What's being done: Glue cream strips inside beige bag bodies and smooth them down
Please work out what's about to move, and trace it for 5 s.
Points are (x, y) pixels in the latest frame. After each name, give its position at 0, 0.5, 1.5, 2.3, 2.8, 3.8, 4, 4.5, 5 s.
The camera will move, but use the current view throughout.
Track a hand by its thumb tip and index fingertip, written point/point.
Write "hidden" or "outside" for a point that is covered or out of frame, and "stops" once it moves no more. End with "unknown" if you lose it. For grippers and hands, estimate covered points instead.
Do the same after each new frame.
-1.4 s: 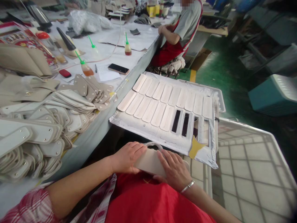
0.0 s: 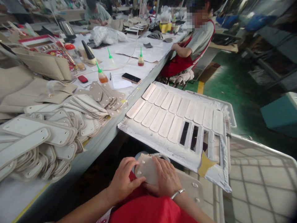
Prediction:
left hand: (142, 177)/(140, 162) (145, 167)/(139, 172) (143, 161)/(137, 168) (141, 166)/(139, 159) (139, 167)/(139, 159) (139, 167)/(135, 170) (140, 166)/(134, 172) (137, 166)/(133, 169) (143, 172)/(153, 166)
right hand: (146, 182)/(152, 157) (148, 183)/(153, 161) (148, 181)/(153, 159) (142, 182)/(147, 157) (140, 179)/(145, 157) (140, 183)/(146, 157) (139, 183)/(146, 157) (140, 183)/(143, 159) (193, 222)/(192, 194)

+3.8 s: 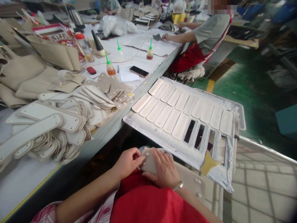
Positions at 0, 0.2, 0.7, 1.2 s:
left hand: (144, 158)/(140, 160) (145, 157)/(139, 162) (143, 157)/(139, 160) (148, 163)/(158, 158)
right hand: (144, 173)/(151, 150) (144, 173)/(151, 150) (144, 173)/(148, 151) (194, 214)/(196, 188)

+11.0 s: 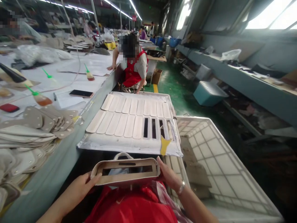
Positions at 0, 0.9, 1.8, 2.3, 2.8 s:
beige bag body: (126, 172) (125, 171) (126, 166) (129, 156) (129, 156)
left hand: (99, 175)/(101, 177) (96, 169)/(96, 177) (96, 160)/(95, 175) (118, 154)/(126, 143) (121, 146)/(128, 142)
right hand: (154, 159)/(150, 169) (154, 166)/(159, 172) (151, 145)/(153, 152) unknown

